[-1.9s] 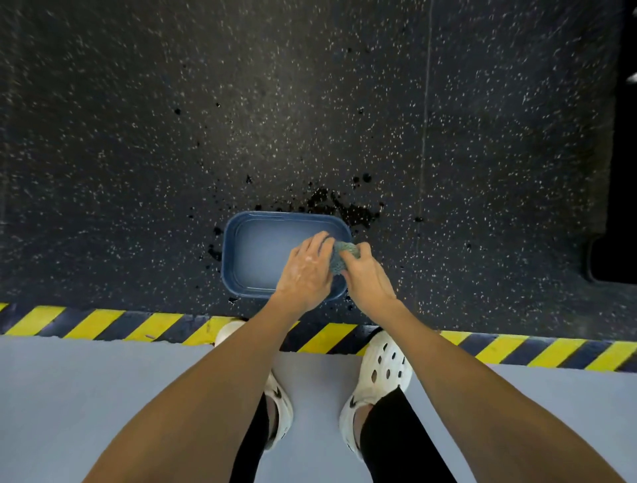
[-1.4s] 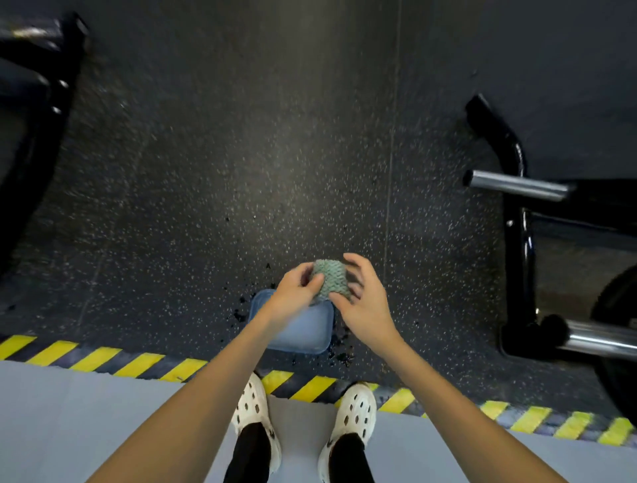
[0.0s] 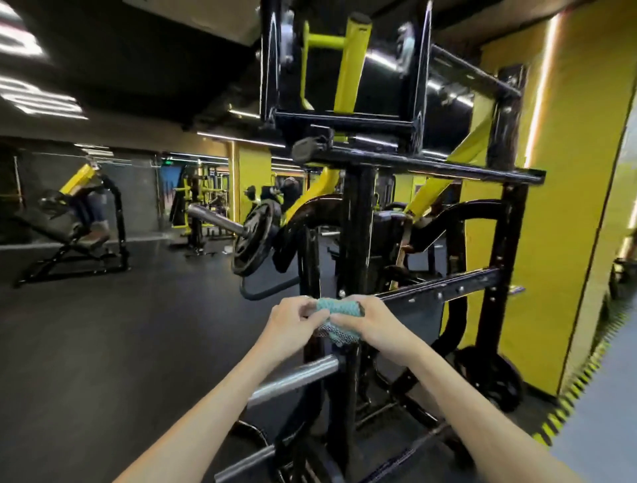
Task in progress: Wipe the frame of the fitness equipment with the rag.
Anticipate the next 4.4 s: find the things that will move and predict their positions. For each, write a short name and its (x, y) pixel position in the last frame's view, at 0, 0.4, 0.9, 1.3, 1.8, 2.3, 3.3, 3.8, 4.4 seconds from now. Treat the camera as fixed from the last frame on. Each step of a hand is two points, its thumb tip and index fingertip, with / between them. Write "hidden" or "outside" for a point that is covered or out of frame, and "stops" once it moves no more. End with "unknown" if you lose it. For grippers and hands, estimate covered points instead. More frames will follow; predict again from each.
teal cleaning rag: (339, 318) (384, 239) (375, 167) (352, 153) (352, 148) (348, 147) (377, 151) (396, 155) (404, 157)
left hand: (327, 311)/(327, 311) (373, 242)/(373, 243) (350, 185)/(347, 157) (339, 172)/(334, 140) (340, 171)/(339, 138) (335, 172)/(337, 140) (355, 172)/(353, 144) (361, 169)/(354, 143) (375, 174)/(372, 146)
right hand: (330, 320)/(334, 320) (385, 243)/(383, 236) (378, 176)/(376, 157) (354, 172)/(349, 145) (364, 164)/(350, 143) (358, 165)/(347, 144) (376, 171)/(375, 148) (398, 174)/(396, 152) (409, 176)/(404, 155)

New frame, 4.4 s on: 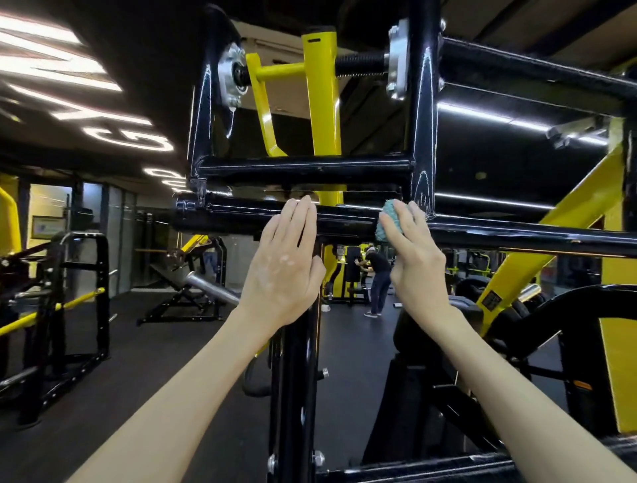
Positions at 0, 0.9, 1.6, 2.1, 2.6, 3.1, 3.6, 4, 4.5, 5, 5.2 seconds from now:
teal cleaning rag: (391, 219) (439, 224) (488, 228) (453, 223) (464, 222) (541, 231) (435, 222) (537, 229) (508, 225) (457, 217) (490, 222)
left hand: (312, 251)/(306, 203) (410, 255)/(399, 212) (412, 257)/(404, 213) (404, 256)/(404, 213) (413, 258)/(402, 213) (398, 262)/(402, 213) (403, 261)/(404, 212) (398, 261)/(403, 213) (401, 261)/(402, 213) (419, 260)/(422, 211) (437, 259)/(440, 213)
right hand: (407, 253)/(389, 216) (460, 247)/(434, 225) (508, 257)/(490, 225) (469, 246)/(445, 224) (479, 253)/(450, 225) (554, 267)/(541, 231) (445, 252)/(416, 223) (557, 262)/(541, 228) (520, 249)/(495, 224) (450, 240)/(433, 217) (487, 244)/(467, 224)

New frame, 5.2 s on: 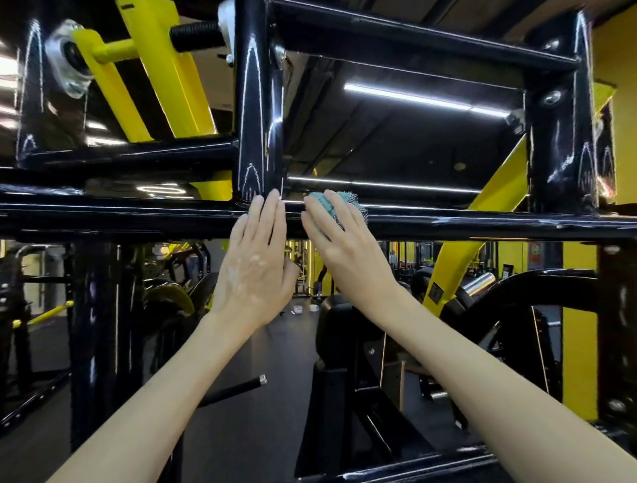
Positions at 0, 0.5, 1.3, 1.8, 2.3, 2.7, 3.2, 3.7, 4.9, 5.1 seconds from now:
teal cleaning rag: (333, 207) (456, 210) (403, 210) (384, 210) (483, 214) (551, 218) (540, 218) (490, 213) (587, 220) (544, 219)
left hand: (280, 254)/(275, 200) (350, 249)/(343, 199) (348, 253)/(347, 204) (361, 244)/(347, 200) (422, 251)/(418, 204) (468, 248)/(461, 206) (466, 255)/(465, 207) (467, 252)/(464, 207) (480, 253)/(484, 209) (480, 253)/(484, 209)
right hand: (328, 232)/(312, 211) (456, 238)/(437, 211) (393, 240)/(373, 208) (374, 239)/(364, 207) (490, 243)/(468, 213) (562, 242)/(542, 213) (540, 250)/(527, 222) (484, 243)/(474, 212) (584, 254)/(572, 222) (541, 247)/(525, 215)

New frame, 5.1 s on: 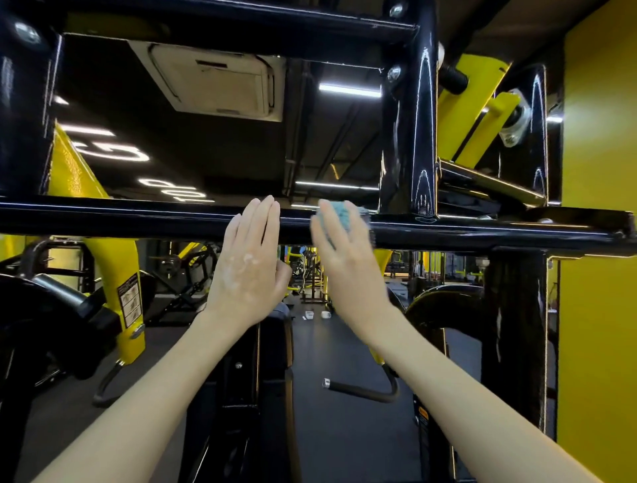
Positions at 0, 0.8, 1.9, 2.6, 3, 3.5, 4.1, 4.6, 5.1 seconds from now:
teal cleaning rag: (343, 219) (502, 226) (423, 221) (455, 224) (425, 218) (606, 232) (526, 226) (576, 232) (443, 222)
left hand: (271, 259)/(270, 206) (275, 261)/(269, 206) (316, 265)/(310, 208) (329, 266)/(319, 210) (379, 268)/(373, 212) (399, 268)/(393, 214) (395, 272)/(392, 216) (400, 273)/(395, 216) (398, 276)/(400, 212)
right hand: (338, 254)/(321, 215) (507, 266)/(484, 227) (430, 251)/(405, 224) (458, 265)/(434, 226) (442, 259)/(412, 225) (611, 280)/(582, 235) (536, 269)/(512, 232) (575, 267)/(560, 227) (448, 265)/(426, 227)

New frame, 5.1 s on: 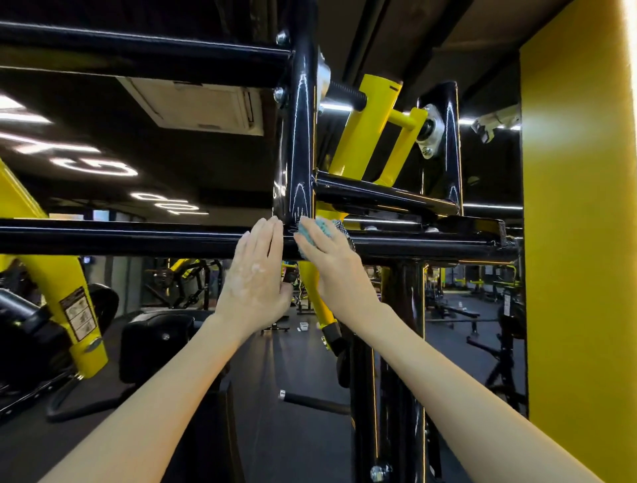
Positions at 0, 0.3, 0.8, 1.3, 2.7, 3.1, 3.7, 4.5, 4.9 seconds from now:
teal cleaning rag: (318, 232) (310, 234) (276, 218) (278, 206) (271, 204) (273, 149) (271, 141) (271, 175) (272, 212)
left hand: (279, 285)/(276, 223) (259, 275)/(260, 223) (203, 236)/(197, 204) (192, 241)/(192, 210) (191, 240)/(194, 214) (191, 242)/(193, 216) (190, 241)/(192, 218) (188, 242)/(188, 223) (184, 243)/(190, 224)
right hand: (326, 273)/(300, 237) (324, 280)/(294, 244) (306, 253)/(262, 230) (298, 219)/(272, 213) (287, 204)/(258, 201) (289, 158)/(269, 149) (278, 150)/(272, 152) (283, 180)/(273, 186) (281, 222)/(266, 225)

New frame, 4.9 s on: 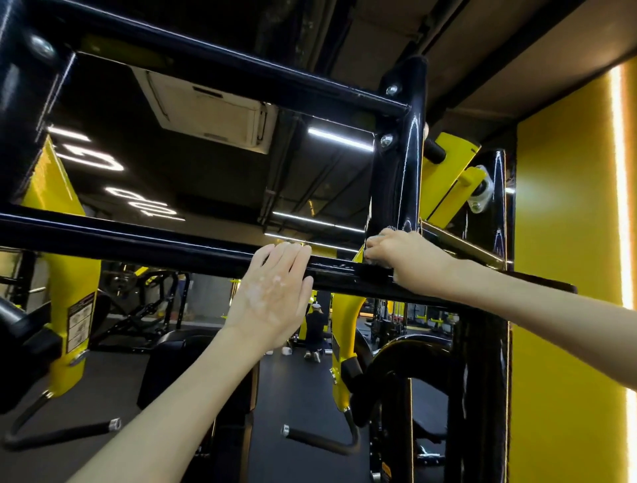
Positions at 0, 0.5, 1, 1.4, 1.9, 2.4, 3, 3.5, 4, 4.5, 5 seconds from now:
teal cleaning rag: (376, 251) (309, 254) (272, 252) (314, 254) (106, 222) outside outside (18, 93) (28, 88) (26, 102) (37, 95)
left hand: (306, 274)/(302, 253) (273, 271)/(264, 234) (226, 282)/(216, 234) (145, 266)/(142, 219) outside outside outside/(9, 157) (26, 78)/(21, 48) (26, 77)/(26, 71) (19, 102)/(38, 89) (22, 97)/(50, 76)
right hand: (386, 263)/(366, 262) (321, 276)/(303, 246) (282, 284)/(276, 250) (319, 295)/(319, 250) (97, 267)/(96, 216) outside (11, 176)/(29, 158) (77, 227)/(89, 244) (78, 224)/(97, 242) (68, 219)/(97, 241) (59, 223)/(100, 221)

